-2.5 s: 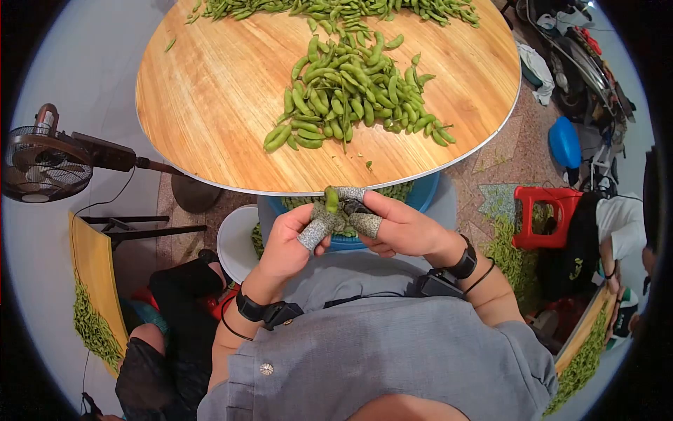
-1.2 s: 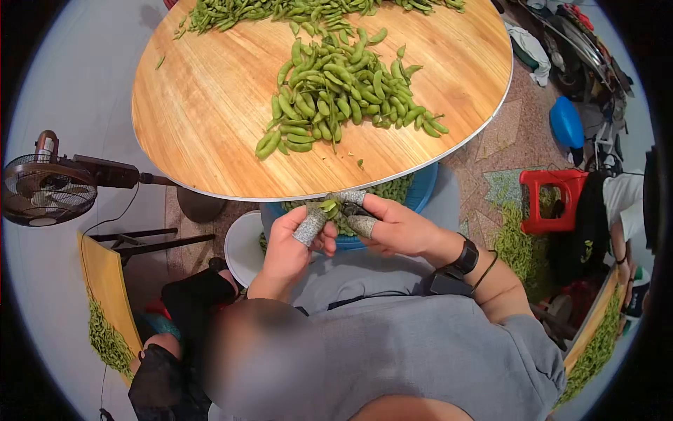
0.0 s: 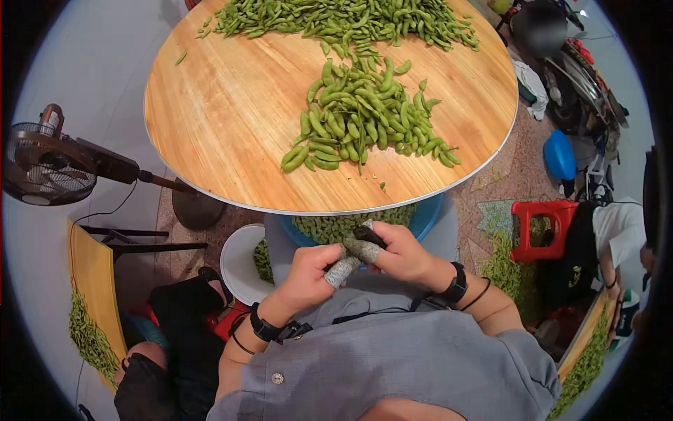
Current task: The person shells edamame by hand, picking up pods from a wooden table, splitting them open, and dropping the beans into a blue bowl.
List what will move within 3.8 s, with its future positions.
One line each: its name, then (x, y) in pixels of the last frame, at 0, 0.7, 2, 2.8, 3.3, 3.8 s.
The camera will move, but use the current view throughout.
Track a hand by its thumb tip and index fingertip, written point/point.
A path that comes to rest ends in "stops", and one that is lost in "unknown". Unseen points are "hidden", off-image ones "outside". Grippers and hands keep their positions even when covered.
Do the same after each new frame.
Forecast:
small black shelling knife: (369, 236) (326, 171) (357, 229) (369, 228) (375, 235) (378, 232)
green edamame pod: (346, 246) (250, 269) hidden hidden hidden hidden
green edamame pod: hidden hidden (339, 228) (345, 228) (354, 238) (358, 249)
left hand: (350, 262)/(345, 264) (250, 278)/(238, 281) (335, 237)/(332, 230) (340, 238)/(344, 241) (347, 253)/(353, 251) (342, 250)/(351, 256)
right hand: (357, 254)/(361, 242) (336, 178)/(338, 166) (359, 243)/(337, 228) (367, 238)/(350, 227) (374, 246)/(382, 231) (366, 245)/(357, 245)

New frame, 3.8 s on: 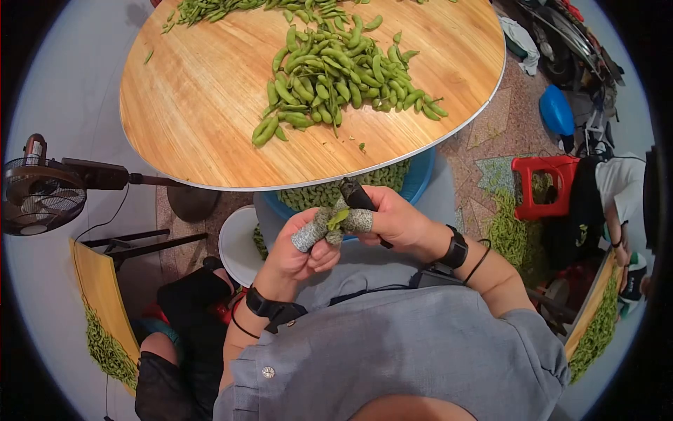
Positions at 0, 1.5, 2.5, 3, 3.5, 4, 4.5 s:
small black shelling knife: (357, 198) (378, 150) (354, 126) (358, 186) (369, 136) (345, 206) (349, 195)
thin edamame stem scrap: hidden hidden hidden (297, 181) (230, 230) hidden hidden
green edamame pod: hidden hidden hidden (344, 128) (342, 140) (321, 204) (322, 189)
left hand: (319, 222)/(330, 227) (240, 270)/(229, 258) (319, 210)/(319, 199) (318, 193)/(326, 187) (239, 240)/(240, 233) (317, 219)/(326, 217) (322, 201)/(325, 194)
right hand: (345, 213)/(336, 214) (393, 160)/(392, 152) (354, 142)/(367, 130) (352, 200)/(352, 182) (366, 149)/(363, 134) (344, 214)/(333, 200) (352, 211)/(331, 184)

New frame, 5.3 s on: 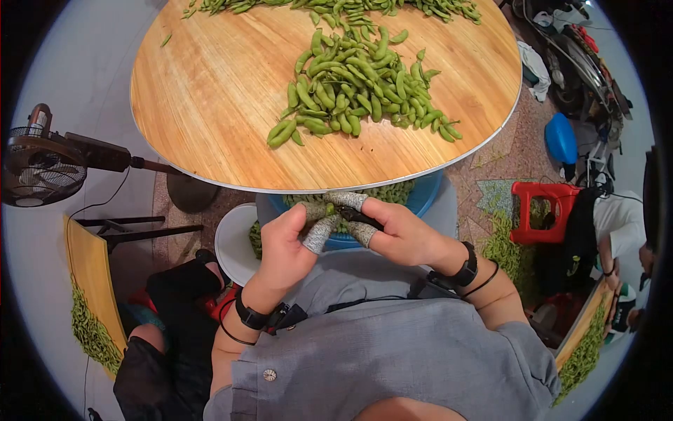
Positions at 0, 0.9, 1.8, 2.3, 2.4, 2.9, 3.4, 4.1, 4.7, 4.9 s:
small black shelling knife: (355, 215) (369, 203) (383, 215) (391, 208) (384, 211) (380, 218) (372, 163) (396, 180) (373, 226) (341, 215)
green edamame pod: (330, 209) (348, 221) (364, 224) (363, 217) (364, 221) (356, 225) (265, 239) hidden hidden hidden
green edamame pod: hidden hidden hidden hidden hidden hidden hidden (357, 199) (268, 249) hidden
left hand: (328, 224)/(327, 214) (336, 224)/(346, 228) (353, 232)/(361, 229) (353, 230)/(360, 225) (355, 237)/(366, 230) (350, 233)/(339, 225) (264, 252)/(260, 237) (338, 197)/(349, 181) (254, 249)/(252, 236) (248, 278)/(240, 258)
right hand: (358, 232)/(334, 204) (363, 220)/(351, 219) (372, 225)/(366, 220) (376, 220)/(375, 216) (374, 224)/(379, 211) (374, 229)/(376, 221) (368, 173)/(366, 158) (379, 204)/(375, 190) (379, 238)/(380, 227) (346, 219)/(345, 211)

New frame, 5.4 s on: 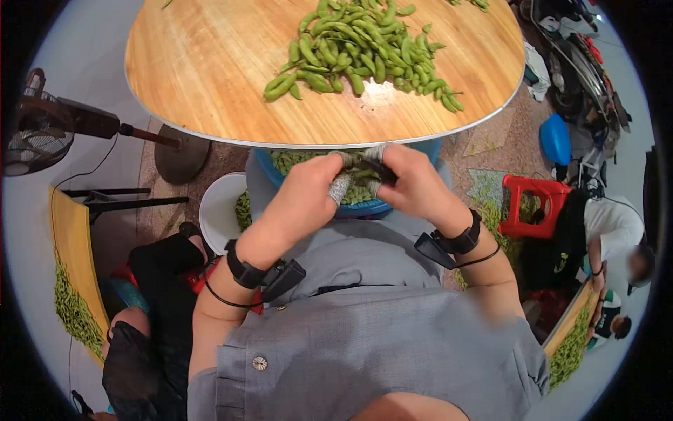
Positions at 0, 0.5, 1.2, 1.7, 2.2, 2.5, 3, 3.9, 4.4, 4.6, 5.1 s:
small black shelling knife: (379, 171) (368, 160) (377, 141) (378, 149) (394, 161) (387, 168) (360, 80) (413, 116) (400, 136) (402, 134) (410, 144)
green edamame pod: (360, 172) (350, 141) (356, 132) (356, 143) (374, 170) (361, 179) hidden hidden hidden hidden hidden
green edamame pod: hidden hidden hidden hidden hidden hidden hidden (354, 67) (373, 123) (379, 124) (390, 140)
left hand: (341, 181)/(346, 167) (334, 159)/(339, 161) (347, 158)/(344, 145) (351, 157)/(339, 145) (355, 194)/(363, 195) (337, 201)/(345, 199) (223, 233)/(222, 213) (343, 92)/(344, 87) (371, 152)/(372, 143) (356, 158)/(354, 149) (381, 156)/(380, 169)
right hand: (375, 189)/(378, 171) (373, 178)/(355, 156) (383, 163)/(350, 134) (379, 162)/(352, 143) (384, 182)/(388, 151) (386, 185)/(396, 170) (357, 93)/(375, 90) (411, 129)/(396, 102) (403, 164)/(376, 142) (399, 143)/(382, 105) (413, 160)/(389, 146)

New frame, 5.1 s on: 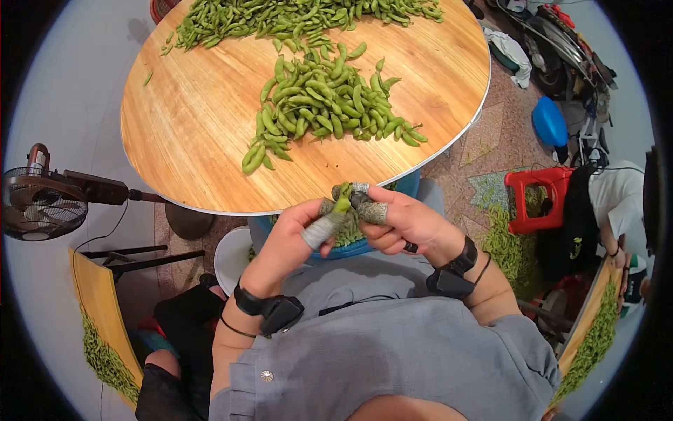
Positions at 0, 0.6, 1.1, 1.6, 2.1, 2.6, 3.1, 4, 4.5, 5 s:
small black shelling knife: (362, 200) (364, 204) (368, 201) (361, 205) (378, 146) (358, 169) (359, 204) (338, 218) (353, 215) (351, 212)
green edamame pod: (343, 201) (344, 205) (339, 199) (340, 207) (336, 200) (336, 185) (343, 212) (327, 217) (329, 216) (320, 219)
left hand: (335, 219)/(338, 227) (346, 214)/(342, 211) (339, 221)/(337, 218) (342, 223)/(333, 220) (335, 214)/(324, 211) (330, 208)/(328, 208) (333, 224)/(342, 230) (327, 231)/(342, 223) (317, 231)/(327, 219) (314, 228)/(322, 222)
right hand: (366, 214)/(343, 206) (369, 218)/(349, 209) (374, 220)/(351, 192) (364, 219)/(340, 199) (362, 154)/(369, 152) (342, 183)/(340, 188) (349, 225)/(352, 216) (346, 226)/(350, 214) (364, 221)/(362, 213) (352, 225)/(356, 210)

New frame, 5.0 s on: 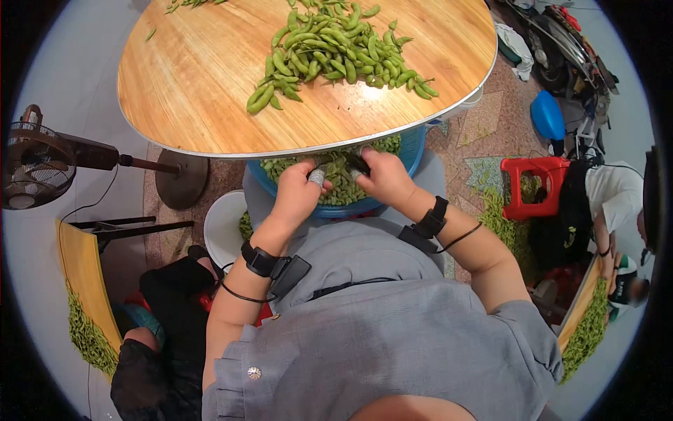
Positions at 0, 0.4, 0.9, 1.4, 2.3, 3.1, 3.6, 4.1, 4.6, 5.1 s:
small black shelling knife: (357, 164) (334, 184) (347, 181) (363, 175) (370, 160) (395, 153) (382, 185) (378, 171) (358, 170) (251, 111)
green edamame pod: (325, 168) (307, 180) (236, 219) hidden hidden hidden hidden hidden hidden hidden
green edamame pod: hidden hidden hidden (342, 190) (349, 160) (366, 151) (370, 187) (368, 179) (321, 187) hidden
left hand: (319, 178)/(327, 172) (296, 186)/(306, 176) (239, 234)/(237, 212) (334, 213)/(337, 201) (342, 174)/(350, 168) (349, 165)/(359, 167) (359, 203)/(369, 201) (357, 190)/(361, 193) (313, 205)/(320, 204) (233, 214)/(232, 203)
right hand: (358, 177)/(363, 162) (341, 195)/(337, 181) (350, 194)/(346, 181) (356, 195)/(347, 175) (374, 169)/(348, 161) (390, 165)/(377, 148) (389, 197)/(393, 181) (380, 187)/(383, 170) (371, 181)/(367, 169) (270, 113)/(264, 103)

